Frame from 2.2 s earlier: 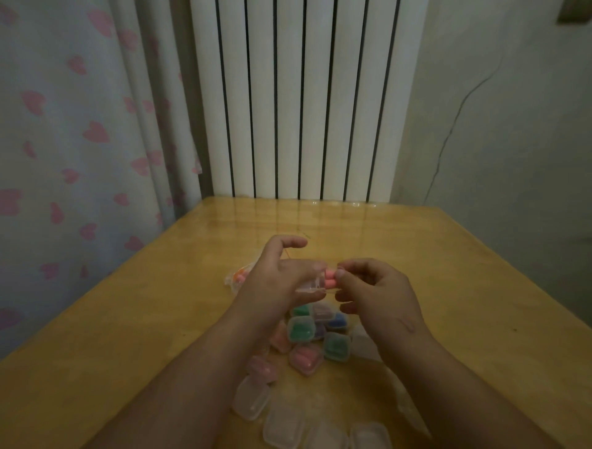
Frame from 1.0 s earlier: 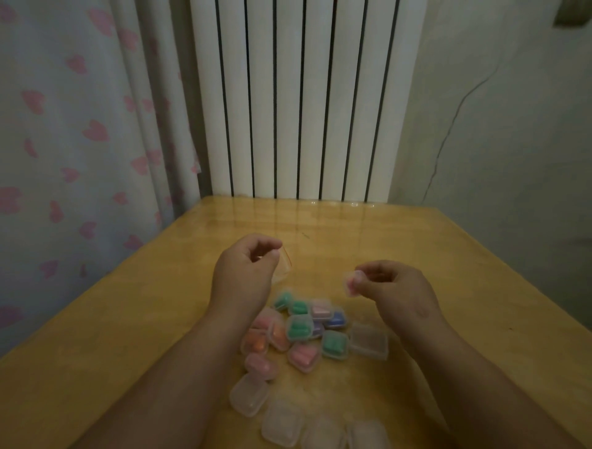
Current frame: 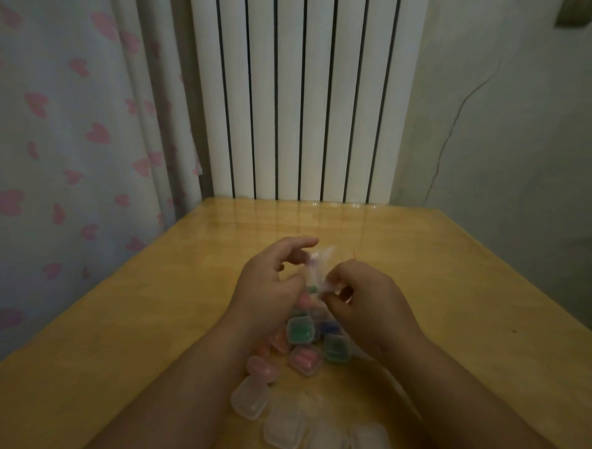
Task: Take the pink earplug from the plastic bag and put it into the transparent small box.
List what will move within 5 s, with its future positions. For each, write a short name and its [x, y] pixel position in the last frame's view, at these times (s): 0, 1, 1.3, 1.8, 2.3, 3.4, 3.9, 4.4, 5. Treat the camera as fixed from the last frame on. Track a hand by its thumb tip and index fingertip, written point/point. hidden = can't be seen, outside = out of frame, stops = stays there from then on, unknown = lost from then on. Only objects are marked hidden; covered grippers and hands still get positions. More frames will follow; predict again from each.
clear plastic bag of earplugs: [314, 276] [315, 273] [314, 277] [318, 280] [319, 282] [279, 256] [271, 270] [241, 275] [241, 275]
pair of pink earplugs: hidden hidden hidden hidden hidden [344, 259] [328, 272] [325, 276] [318, 286]
left hand: [302, 270]/[320, 240] [299, 270]/[299, 236] [307, 279]/[303, 239] [306, 273]/[305, 243] [311, 282]/[311, 251] [260, 273]/[250, 248] [248, 262]/[242, 244] [323, 283]/[324, 274] [324, 285]/[321, 274]
right hand: [322, 290]/[321, 282] [333, 280]/[320, 274] [316, 288]/[307, 280] [323, 277]/[317, 281] [326, 276]/[320, 284] [348, 259]/[345, 259] [327, 267]/[329, 272] [325, 272]/[322, 266] [339, 268]/[340, 263]

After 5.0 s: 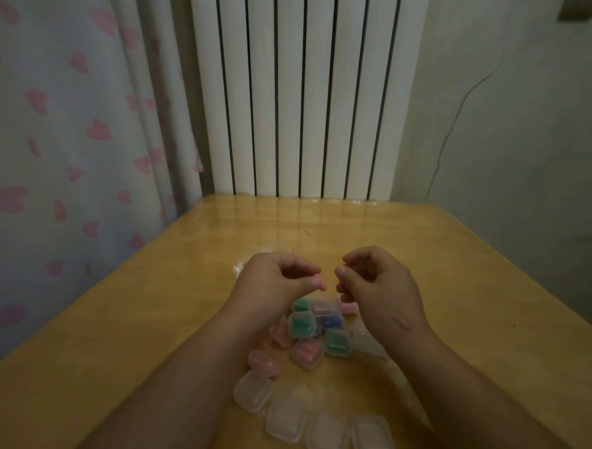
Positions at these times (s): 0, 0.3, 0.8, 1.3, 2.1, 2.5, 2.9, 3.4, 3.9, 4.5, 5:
small transparent box: [253, 391] [253, 391] [253, 391] [253, 391] [273, 368] [308, 302] [327, 287] [322, 278] [319, 270] [318, 269] [323, 272]
pair of pink earplugs: [319, 281] [327, 275] [319, 273] [328, 278] [326, 286] [340, 280] [339, 275] [338, 267] [329, 295] [330, 296] [334, 299]
small box of pink earplugs: [265, 363] [265, 363] [265, 363] [265, 363] [251, 383] [278, 353] stops
left hand: [325, 280]/[322, 270] [318, 280]/[320, 267] [317, 282]/[312, 259] [318, 318]/[306, 309] [274, 380]/[291, 304] [321, 286]/[334, 277] [333, 310]/[335, 249] [324, 274]/[330, 260] [322, 283]/[322, 260] [325, 279]/[322, 261] [332, 281]/[328, 260]
right hand: [340, 264]/[342, 258] [331, 270]/[335, 258] [320, 271]/[321, 266] [328, 277]/[330, 271] [328, 284]/[327, 280] [338, 275]/[343, 274] [344, 266]/[331, 288] [320, 281]/[333, 271] [331, 276]/[324, 285] [331, 270]/[322, 281] [331, 287]/[321, 293]

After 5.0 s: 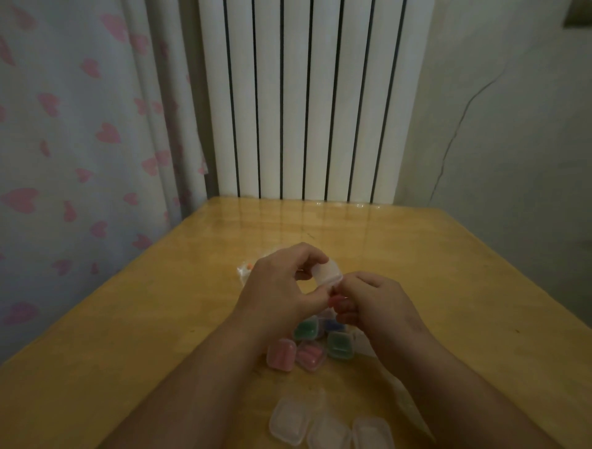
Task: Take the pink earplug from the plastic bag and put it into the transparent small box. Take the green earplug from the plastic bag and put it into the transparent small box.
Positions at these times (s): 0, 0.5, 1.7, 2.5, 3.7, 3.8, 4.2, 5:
clear plastic bag of earplugs: [248, 269] [248, 269] [248, 269] [248, 269] [275, 259] [276, 259] [300, 259] [316, 260]
small transparent box: [327, 274] [326, 275] [312, 273] [318, 272] [355, 314] [352, 318] stops
pair of pink earplugs: [337, 301] [336, 295] [329, 274] [333, 276] [355, 315] [353, 318] stops
left hand: [334, 283]/[331, 263] [303, 266]/[328, 249] [332, 288]/[330, 257] [333, 278]/[322, 237] [279, 281]/[291, 257] [280, 283]/[288, 260] [282, 265]/[288, 240] [297, 246]/[301, 251]
right hand: [334, 289]/[323, 295] [341, 281]/[331, 282] [333, 266]/[333, 262] [336, 261]/[341, 259] [353, 305]/[360, 304] [355, 311]/[357, 310] [333, 282]/[324, 262] [343, 288]/[325, 271]

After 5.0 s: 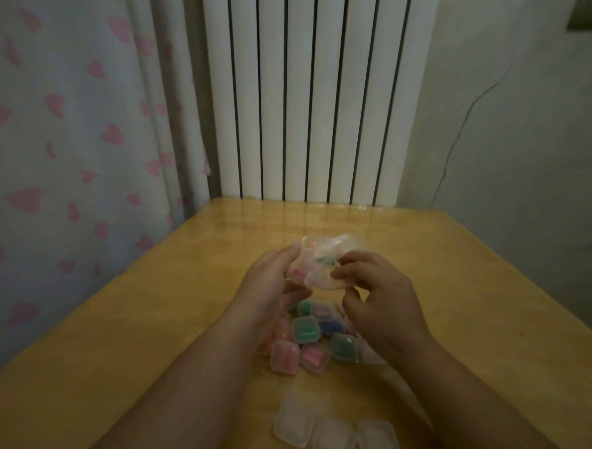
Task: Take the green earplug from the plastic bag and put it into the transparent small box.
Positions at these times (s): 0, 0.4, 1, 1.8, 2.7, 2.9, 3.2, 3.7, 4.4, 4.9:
clear plastic bag of earplugs: [321, 262] [322, 266] [326, 270] [319, 269] [323, 274] [309, 265] [289, 261] [279, 273] [255, 282] [255, 282]
pair of green earplugs: [327, 260] [330, 265] [335, 273] [327, 282] [329, 275] [336, 268] [341, 270] [340, 280] [338, 273] [336, 277]
left hand: [301, 248]/[305, 252] [314, 284]/[319, 253] [322, 272]/[319, 250] [311, 265]/[303, 249] [311, 259]/[301, 246] [292, 256]/[286, 249] [268, 253]/[262, 257] [260, 267]/[259, 267] [331, 282]/[331, 272] [330, 284]/[328, 259]
right hand: [347, 290]/[329, 273] [342, 267]/[334, 262] [331, 283]/[338, 278] [333, 280]/[322, 288] [332, 278]/[329, 277] [337, 266]/[336, 258] [341, 267]/[340, 260] [342, 275]/[338, 268] [339, 282]/[349, 267] [347, 272]/[345, 265]

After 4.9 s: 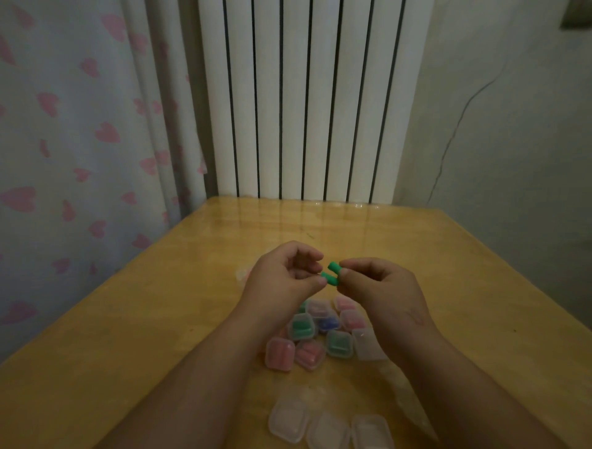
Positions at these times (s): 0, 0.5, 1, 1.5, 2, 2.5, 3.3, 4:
small transparent box: [289, 419] [289, 419] [289, 419] [295, 402] [318, 289] [327, 278] [315, 271] [323, 281]
pair of green earplugs: [331, 274] [329, 273] [334, 283] [336, 282] [342, 296] [341, 286] [334, 300] [336, 299]
left hand: [325, 281]/[323, 257] [323, 279]/[324, 257] [319, 379]/[321, 358] [304, 409]/[322, 377] [322, 305]/[319, 281] [317, 272]/[324, 257] [325, 286]/[311, 267] [332, 287]/[324, 271]
right hand: [342, 270]/[339, 262] [328, 278]/[330, 270] [343, 286]/[340, 279] [344, 284]/[342, 276] [348, 286]/[335, 289] [336, 286]/[330, 278] [336, 269]/[324, 289] [331, 283]/[325, 288]

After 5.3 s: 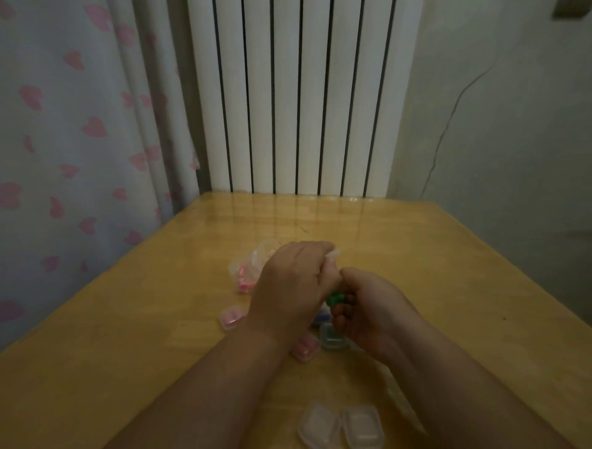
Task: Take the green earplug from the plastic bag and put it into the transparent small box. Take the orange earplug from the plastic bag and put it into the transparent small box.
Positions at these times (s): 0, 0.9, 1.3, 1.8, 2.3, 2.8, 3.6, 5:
clear plastic bag of earplugs: [250, 268] [250, 268] [250, 268] [250, 268] [250, 268] [250, 268] hidden [306, 261]
small transparent box: [331, 260] [302, 268] [305, 266] [311, 269] [311, 273] [327, 267] [343, 267] [342, 311]
pair of green earplugs: [336, 299] [334, 261] [322, 265] [329, 272] [329, 273] [336, 269] [342, 267] [342, 312]
left hand: [328, 253]/[330, 243] [319, 277]/[324, 247] [324, 281]/[324, 249] [326, 286]/[330, 249] [326, 284]/[326, 265] [300, 255]/[317, 249] [292, 252]/[303, 241] [277, 240]/[284, 229]
right hand: [330, 285]/[331, 289] [340, 261]/[337, 250] [328, 257]/[324, 253] [335, 263]/[343, 255] [330, 261]/[328, 260] [339, 260]/[338, 254] [343, 255]/[343, 255] [336, 282]/[335, 278]

